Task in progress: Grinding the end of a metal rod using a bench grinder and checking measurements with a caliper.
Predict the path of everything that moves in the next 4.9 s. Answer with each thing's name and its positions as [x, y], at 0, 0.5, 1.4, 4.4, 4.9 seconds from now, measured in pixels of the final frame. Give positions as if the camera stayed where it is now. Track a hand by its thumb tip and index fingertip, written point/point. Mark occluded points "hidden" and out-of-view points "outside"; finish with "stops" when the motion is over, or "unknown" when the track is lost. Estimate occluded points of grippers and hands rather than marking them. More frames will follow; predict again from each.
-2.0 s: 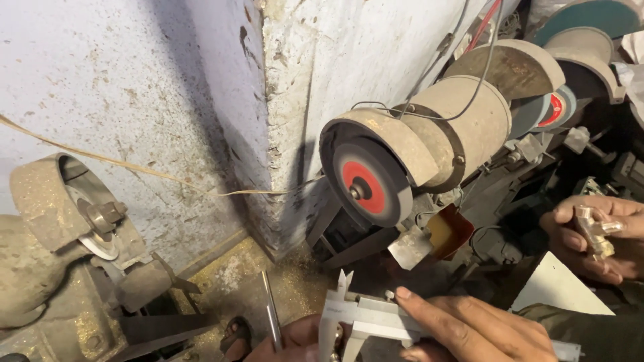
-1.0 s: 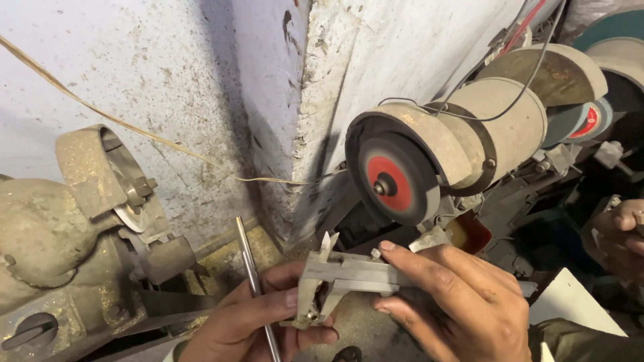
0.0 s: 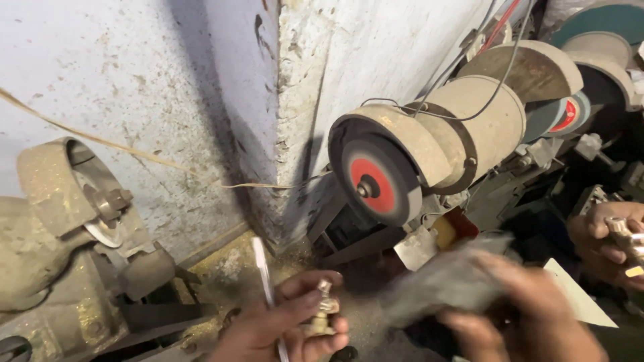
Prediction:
steel rod: [271, 300] [451, 307] [476, 293] hidden [301, 320]
vernier caliper: [448, 282] [565, 341] [595, 273] [535, 300] hidden
small brass valve fitting: [322, 309] [517, 353] [532, 258] hidden [357, 350]
left hand: [313, 296]/[335, 279] outside/[519, 347] [537, 267]/[531, 272] unknown
right hand: [455, 312]/[493, 269] [585, 251]/[550, 251] [566, 252]/[562, 250] outside/[503, 323] unknown

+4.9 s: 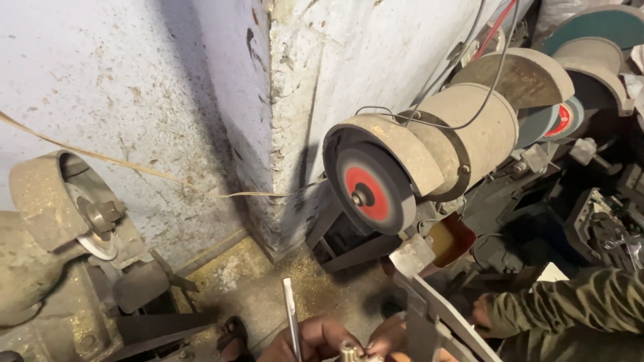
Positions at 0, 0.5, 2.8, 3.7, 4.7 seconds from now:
steel rod: [294, 324] [303, 311] [333, 310] [376, 269] [376, 250]
left hand: [336, 360]/[345, 347] [323, 334]/[327, 310] [343, 341]/[356, 334] [355, 296]/[362, 304] [361, 267]/[360, 252]

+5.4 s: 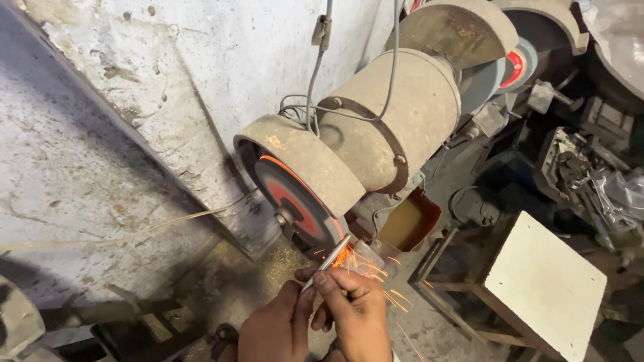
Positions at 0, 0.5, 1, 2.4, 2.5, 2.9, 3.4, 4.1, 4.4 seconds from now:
left hand: [309, 294]/[310, 274] [303, 299]/[299, 304] [309, 291]/[305, 277] [307, 285]/[311, 284] [308, 284]/[311, 276] [309, 287]/[311, 271] [304, 291]/[306, 275] stops

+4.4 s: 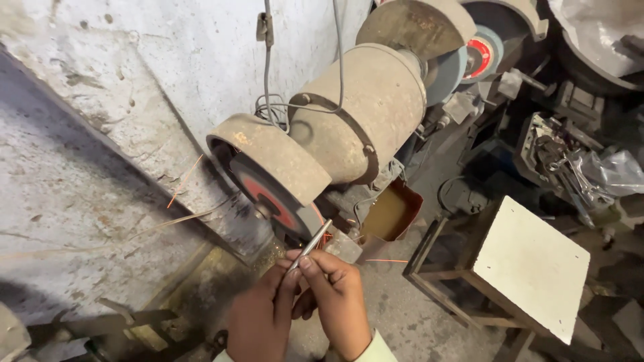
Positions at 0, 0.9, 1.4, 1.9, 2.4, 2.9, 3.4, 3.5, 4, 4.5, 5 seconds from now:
left hand: [293, 275]/[294, 264] [288, 273]/[288, 293] [289, 277]/[290, 269] [289, 283]/[286, 278] [289, 288]/[284, 289] [291, 283]/[288, 281] [292, 281]/[289, 264] [293, 280]/[290, 265] [293, 274]/[292, 264] [294, 271]/[297, 278] [294, 272]/[294, 253]
right hand: [306, 261]/[289, 257] [306, 258]/[293, 264] [306, 262]/[293, 266] [303, 264]/[289, 268] [301, 267]/[288, 272] [307, 263]/[293, 263] [307, 261]/[293, 264] [308, 261]/[293, 265] [307, 257]/[290, 259] stops

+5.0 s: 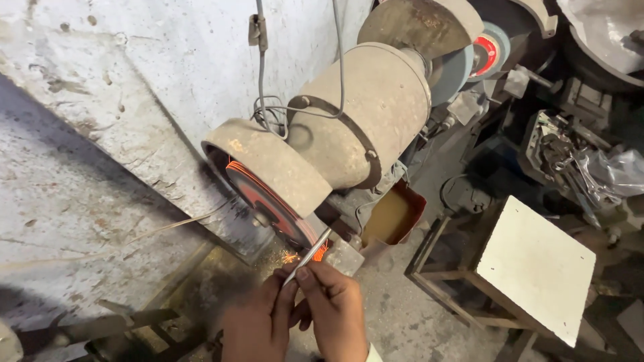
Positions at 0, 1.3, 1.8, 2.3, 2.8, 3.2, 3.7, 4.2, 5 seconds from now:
left hand: [290, 286]/[290, 265] [285, 297]/[286, 307] [282, 286]/[288, 284] [285, 283]/[287, 273] [284, 283]/[286, 269] [282, 289]/[283, 278] [279, 294]/[281, 288] [281, 289]/[282, 286] [282, 292]/[280, 274]
right hand: [303, 271]/[286, 272] [299, 277]/[283, 277] [297, 270]/[280, 274] [297, 269]/[278, 272] [296, 270]/[278, 274] [294, 273]/[275, 277] [292, 275]/[276, 279] [295, 273]/[276, 276] [293, 275]/[277, 282]

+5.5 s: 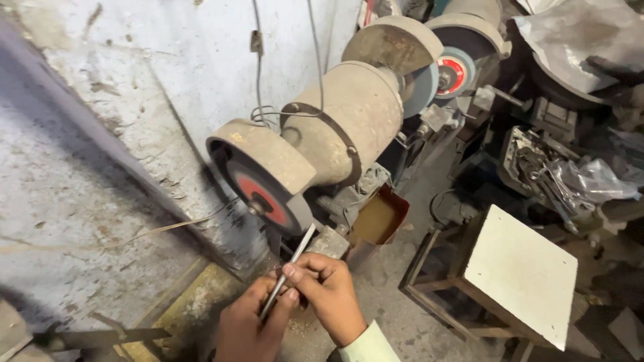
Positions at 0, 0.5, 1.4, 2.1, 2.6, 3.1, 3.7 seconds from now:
steel rod: [288, 270] [292, 247] [295, 249] [297, 249] [293, 256] [292, 257] [297, 251]
left hand: [290, 290]/[289, 293] [278, 276]/[280, 284] [280, 276]/[283, 264] [283, 276]/[284, 268] [280, 285]/[280, 276] [279, 288]/[278, 280] [282, 279]/[282, 268]
right hand: [290, 268]/[287, 279] [293, 260]/[280, 266] [293, 263]/[280, 266] [294, 262]/[279, 266] [291, 266]/[277, 271] [289, 267]/[275, 273] [294, 263]/[281, 267]

